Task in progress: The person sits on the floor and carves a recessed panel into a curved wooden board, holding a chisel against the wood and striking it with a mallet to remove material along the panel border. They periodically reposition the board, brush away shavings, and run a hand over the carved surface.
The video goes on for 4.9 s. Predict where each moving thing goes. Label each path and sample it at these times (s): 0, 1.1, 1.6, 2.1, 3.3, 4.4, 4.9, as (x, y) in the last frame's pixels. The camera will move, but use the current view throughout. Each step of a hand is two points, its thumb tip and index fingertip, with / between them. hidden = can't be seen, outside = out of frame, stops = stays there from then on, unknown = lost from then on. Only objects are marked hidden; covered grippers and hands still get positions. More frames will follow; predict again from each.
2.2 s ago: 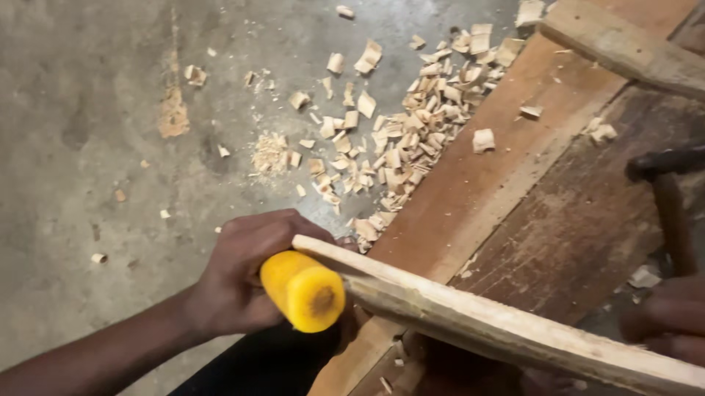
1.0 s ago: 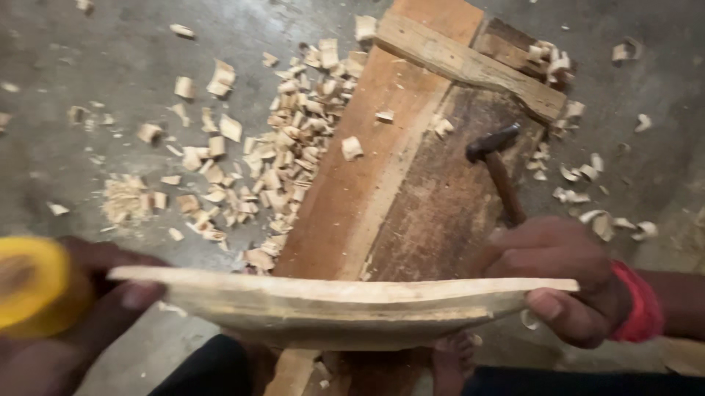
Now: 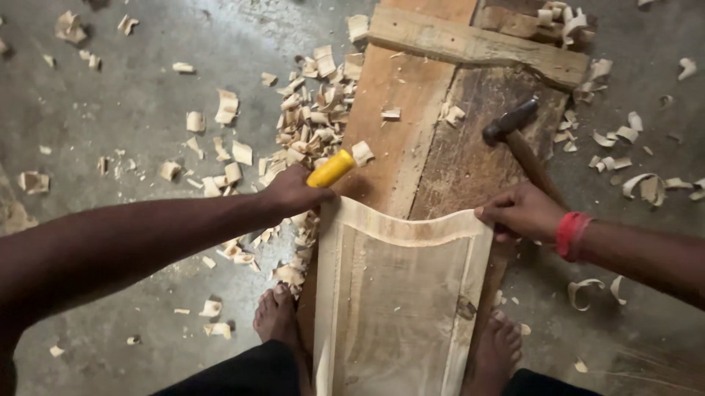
yellow-handled chisel: (323, 176) (347, 176) (343, 174) (380, 210) (564, 211) (556, 196) (555, 195)
wooden-handled hammer: (536, 174) (536, 174) (536, 174) (596, 161) (641, 243) (629, 220) (619, 214)
curved wooden panel board: (399, 303) (393, 307) (374, 298) (361, 281) stops
left hand: (333, 196)/(322, 202) (348, 200)/(331, 195) (351, 199)/(330, 181) (365, 210)/(362, 207) (559, 217)/(552, 205) (556, 208)/(547, 190) (556, 208)/(546, 189)
right hand: (473, 212)/(477, 225) (452, 229)/(483, 241) (464, 222)/(495, 232) (510, 145)/(544, 109) (611, 259)/(649, 230) (593, 242)/(618, 211) (594, 239)/(626, 195)

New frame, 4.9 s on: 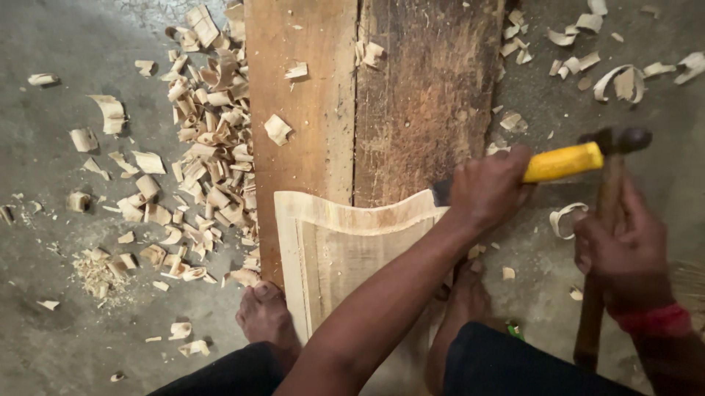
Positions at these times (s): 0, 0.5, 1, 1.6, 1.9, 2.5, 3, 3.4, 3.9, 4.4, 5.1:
yellow-handled chisel: (531, 168) (530, 167) (525, 171) (522, 171) (520, 174) (516, 173) (509, 177) (505, 179) (500, 183) (491, 192) (482, 205)
wooden-handled hammer: (606, 222) (637, 224) (618, 228) (605, 228) (605, 228) (623, 233) (606, 229) (613, 231) (619, 237) (580, 239) (572, 254)
left hand: (534, 182)/(520, 163) (534, 180)/(517, 162) (529, 186)/(513, 167) (526, 188)/(508, 167) (528, 190)/(508, 168) (512, 186)/(500, 169) (508, 190)/(496, 176) (507, 193)/(492, 178) (503, 197)/(485, 182) (493, 202)/(484, 184) (487, 216)/(474, 201)
right hand: (581, 216)/(609, 156) (607, 210)/(641, 167) (585, 220)/(608, 173) (583, 226)/(603, 183) (582, 218)/(605, 169) (613, 207)/(605, 211) (584, 227)/(599, 195) (593, 230)/(601, 215) (600, 218)/(646, 175) (559, 246)/(576, 203) (537, 259)/(559, 206)

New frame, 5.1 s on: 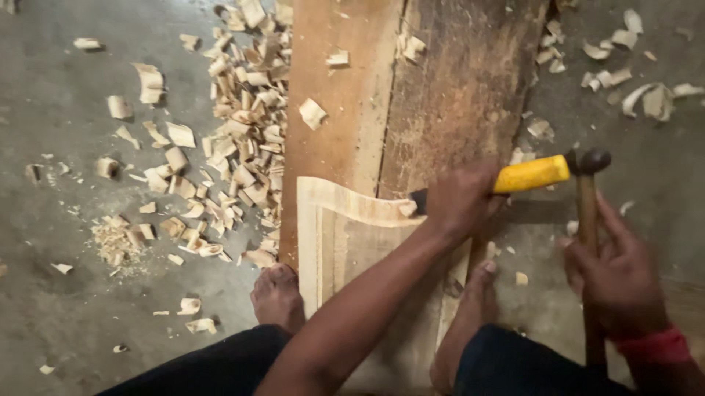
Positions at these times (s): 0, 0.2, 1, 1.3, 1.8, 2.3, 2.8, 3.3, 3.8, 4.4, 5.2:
yellow-handled chisel: (502, 180) (522, 250) (537, 162) (531, 163) (521, 167) (531, 167) (526, 169) (515, 173) (512, 175) (505, 177) (498, 181)
wooden-handled hammer: (589, 242) (647, 255) (653, 247) (653, 212) (608, 222) (651, 262) (621, 227) (633, 234) (646, 267) (584, 240) (573, 236)
left hand: (507, 193)/(495, 176) (506, 245)/(504, 242) (537, 180)/(523, 159) (531, 178)/(515, 161) (518, 179)/(508, 163) (532, 185)/(519, 164) (526, 184)/(513, 165) (518, 186)/(505, 170) (515, 189)/(499, 172) (508, 197)/(496, 167) (499, 193)/(487, 174)
right hand: (556, 238)/(582, 187) (627, 247)/(642, 223) (646, 205)/(638, 222) (592, 197)/(610, 163) (581, 209)/(600, 166) (634, 198)/(650, 192) (605, 202)/(620, 193) (603, 207)/(619, 188) (630, 199)/(644, 180) (574, 230)/(573, 207) (562, 222)/(562, 203)

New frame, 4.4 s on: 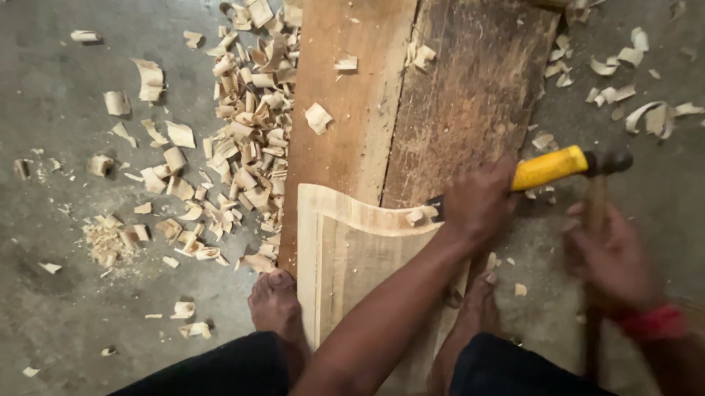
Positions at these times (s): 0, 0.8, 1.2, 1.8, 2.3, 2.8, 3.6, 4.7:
yellow-handled chisel: (520, 176) (512, 180) (508, 184) (505, 190) (502, 192) (496, 201) (483, 220) (514, 199)
wooden-handled hammer: (595, 242) (584, 237) (581, 245) (656, 248) (573, 274) (579, 253) (600, 274) (599, 258)
left hand: (522, 196)/(511, 166) (512, 192)/(501, 172) (505, 195)/(497, 177) (505, 202)/(497, 186) (501, 204)/(492, 190) (500, 210)/(493, 194) (478, 226)/(474, 216) (521, 214)/(505, 193)
right hand: (585, 231)/(584, 208) (574, 223)/(573, 204) (569, 230)/(571, 211) (630, 219)/(641, 202) (607, 220)/(606, 226) (563, 244)/(567, 237) (583, 255)/(587, 246) (615, 231)/(616, 244)

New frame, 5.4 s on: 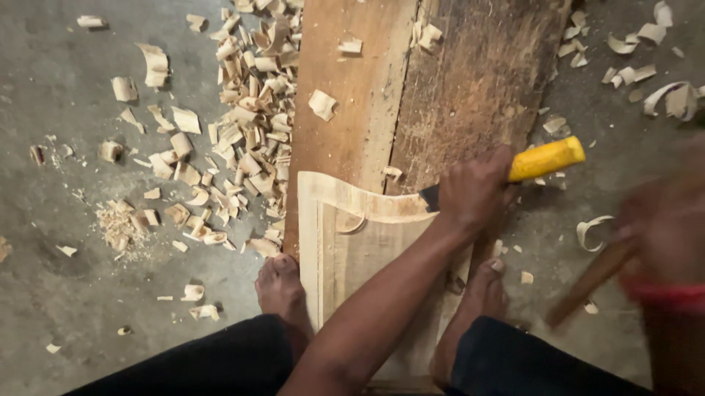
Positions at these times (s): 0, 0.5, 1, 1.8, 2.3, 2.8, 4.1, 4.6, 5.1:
yellow-handled chisel: (515, 167) (510, 172) (506, 171) (504, 186) (488, 194) (481, 209) (511, 187) (505, 187) (498, 189)
wooden-handled hammer: (622, 247) (589, 235) (561, 250) (602, 262) (556, 255) (563, 266) (616, 274) (572, 258) (577, 246)
left hand: (519, 185)/(503, 164) (513, 186)/(500, 169) (509, 181)/(498, 168) (508, 199)/(494, 183) (497, 203)/(482, 187) (481, 212)/(477, 201) (513, 204)/(503, 179) (507, 206)/(497, 184) (499, 201)/(488, 183)
right hand: (637, 188)/(641, 179) (585, 220)/(585, 195) (546, 260)/(543, 228) (589, 228)/(590, 216) (549, 247)/(551, 235) (540, 262)/(537, 255) (614, 232)/(607, 228) (560, 234)/(558, 232) (545, 255)/(544, 250)

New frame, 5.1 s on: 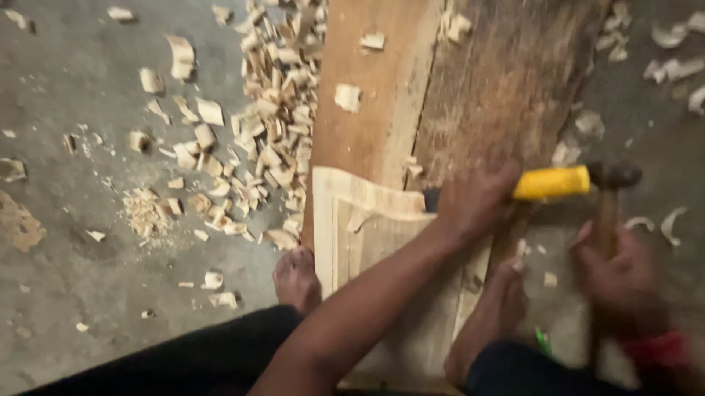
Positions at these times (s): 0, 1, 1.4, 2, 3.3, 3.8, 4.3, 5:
yellow-handled chisel: (520, 185) (507, 190) (500, 192) (468, 325) (270, 199) (272, 203) (276, 199) (321, 201)
wooden-handled hammer: (604, 247) (661, 288) (663, 262) (656, 261) (596, 219) stops
curved wooden panel board: (371, 253) (371, 253) (371, 253) (371, 253) (426, 302) (429, 308) (430, 310) (400, 304)
left hand: (521, 197)/(509, 178) (502, 197)/(499, 183) (499, 201)/(498, 181) (469, 305)/(503, 278) (303, 242)/(315, 206) (303, 246)/(312, 219) (306, 242)/(307, 220) (319, 210)/(324, 194)
right hand: (568, 256)/(568, 250) (656, 228)/(664, 221) (638, 230)/(642, 226) (638, 232)/(632, 236) (538, 291)/(552, 271) (543, 292)/(566, 284) (540, 285)/(557, 278) (494, 228)/(515, 232)

